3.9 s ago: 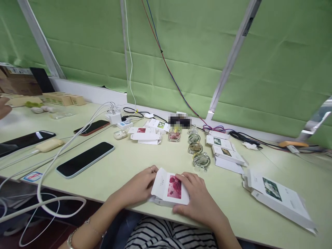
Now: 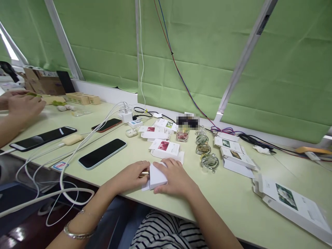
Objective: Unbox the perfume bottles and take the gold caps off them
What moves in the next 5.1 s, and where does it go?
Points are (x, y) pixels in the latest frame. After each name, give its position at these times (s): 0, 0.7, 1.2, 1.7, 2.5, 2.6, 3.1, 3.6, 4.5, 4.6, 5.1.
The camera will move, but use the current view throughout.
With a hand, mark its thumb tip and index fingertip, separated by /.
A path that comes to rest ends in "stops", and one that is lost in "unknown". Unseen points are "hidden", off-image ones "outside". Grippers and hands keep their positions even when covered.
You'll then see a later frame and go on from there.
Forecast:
white perfume box with pink flower picture: (165, 148) (165, 148) (165, 148) (165, 148) (167, 152) (167, 154) (161, 165) (137, 185) (142, 149) stops
plain white cardboard insert: (157, 176) (164, 178) (169, 180) (169, 180) (169, 180) (167, 180) (165, 199) (175, 189) (154, 161) stops
round pink perfume bottle: hidden (145, 175) (178, 138) (188, 141) (188, 145) stops
gold bottle cap: (144, 174) (134, 166) hidden hidden (180, 145) stops
left hand: (145, 176)/(149, 176) (135, 166)/(136, 171) (169, 132)/(174, 133) (178, 140)/(182, 138) (171, 146)/(173, 140) (167, 158)/(174, 145) (160, 174)/(164, 157) (121, 197)/(144, 171) (141, 162)/(146, 146) (143, 164)/(149, 144) (148, 154)/(154, 151)
right hand: (152, 195)/(154, 163) (159, 195)/(160, 166) (170, 142)/(183, 126) (185, 146)/(190, 137) (175, 161)/(175, 147) (169, 198)/(168, 166) (182, 217)/(169, 192) (178, 202)/(179, 184) (185, 194)/(184, 183) stops

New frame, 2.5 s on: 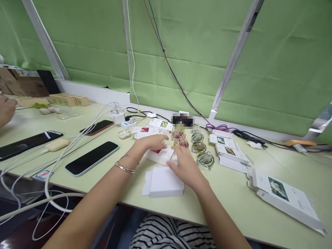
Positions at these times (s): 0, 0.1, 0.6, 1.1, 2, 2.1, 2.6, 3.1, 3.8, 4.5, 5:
white perfume box with pink flower picture: (160, 154) (161, 156) (154, 168) (129, 191) (135, 153) (135, 152) (135, 155) (136, 155) (140, 161) (138, 150) (136, 150)
plain white cardboard insert: (165, 182) (162, 183) (161, 203) (171, 191) (149, 164) (149, 164) (149, 164) (150, 170) (134, 172) (122, 165) (122, 165)
left hand: (166, 147)/(168, 141) (162, 160)/(169, 146) (155, 176)/(159, 159) (113, 204)/(138, 174) (134, 166)/(140, 148) (137, 168)/(143, 146) (142, 157)/(149, 153) (152, 168)/(149, 150) (145, 162)/(150, 152) (139, 159)/(148, 150) (143, 166)/(144, 148)
right hand: (170, 162)/(170, 147) (164, 202)/(163, 168) (179, 220)/(165, 195) (174, 205)/(175, 186) (182, 195)/(180, 184) (182, 195)/(180, 184) (182, 195)/(180, 185) (182, 195)/(179, 185) (147, 165)/(149, 159) (172, 181)/(165, 189) (182, 146)/(184, 142)

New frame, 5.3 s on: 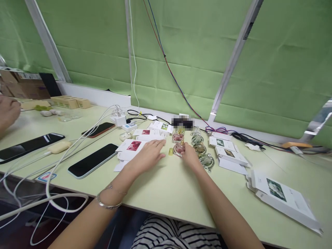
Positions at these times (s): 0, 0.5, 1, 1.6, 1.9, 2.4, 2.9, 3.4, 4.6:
left hand: (163, 154)/(166, 142) (180, 138)/(179, 135) (177, 141)/(176, 138) (176, 142)/(176, 137) (177, 142)/(176, 137) (177, 142)/(177, 138) (178, 143)/(177, 139) (177, 141)/(176, 136) (170, 137)/(171, 135)
right hand: (184, 153)/(182, 147) (181, 129)/(182, 125) (186, 135)/(185, 131) (177, 133)/(176, 131) (178, 131)/(177, 132) (179, 132)/(178, 132) (180, 133)/(180, 134) unknown

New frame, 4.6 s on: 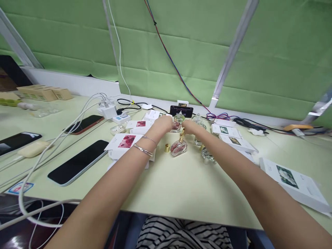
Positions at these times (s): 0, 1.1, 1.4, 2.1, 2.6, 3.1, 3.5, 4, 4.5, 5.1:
round pink perfume bottle: (178, 148) (178, 148) (177, 147) (181, 162) (172, 167) (169, 134) (174, 137) stops
white perfume box with green and white flower picture: (292, 183) (292, 183) (292, 183) (292, 183) (292, 183) (292, 183) (292, 183) (290, 178) (289, 173) (204, 185)
left hand: (168, 128)/(169, 125) (165, 142)/(174, 137) (180, 147)/(178, 146) (180, 163)/(177, 160) (171, 170)/(168, 165) (167, 135)/(163, 127) (174, 135)/(173, 132) (181, 166)/(187, 165) (173, 185)/(182, 176) (185, 191)/(179, 154)
right hand: (183, 135)/(183, 131) (176, 128)/(176, 132) (179, 140)/(179, 140) (228, 108)/(229, 109) (179, 159)/(179, 156) (173, 156)/(170, 145) (233, 138)/(227, 137) (287, 183)/(286, 161) (291, 193)/(285, 162) (219, 204)/(215, 165)

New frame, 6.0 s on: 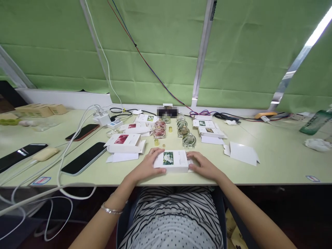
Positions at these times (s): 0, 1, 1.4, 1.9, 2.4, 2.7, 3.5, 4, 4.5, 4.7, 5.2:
white perfume box with green and white flower picture: (172, 160) (175, 164) (174, 164) (175, 164) stops
right hand: (189, 167)/(187, 159) (192, 169)/(188, 161) (193, 173)/(189, 156) (192, 172)/(191, 155) (190, 175)/(189, 157) (190, 175)/(188, 158) (195, 166)/(190, 154) (194, 166)/(190, 155) stops

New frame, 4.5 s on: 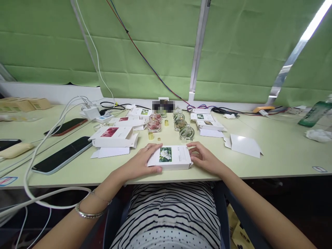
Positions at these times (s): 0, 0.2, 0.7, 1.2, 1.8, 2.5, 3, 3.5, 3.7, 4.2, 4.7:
white perfume box with green and white flower picture: (170, 156) (169, 157) (170, 157) (169, 156) (170, 157) (180, 146) (170, 148) (162, 155) (162, 156) (167, 153) (156, 136)
right hand: (191, 157)/(187, 147) (190, 158)/(187, 148) (189, 158)/(185, 149) (189, 158)/(185, 147) (192, 153)/(186, 142) (185, 166)/(182, 153) (181, 170)/(180, 151) (180, 177)/(173, 160) (179, 176)/(173, 162) (180, 171)/(175, 163) (183, 167)/(177, 158)

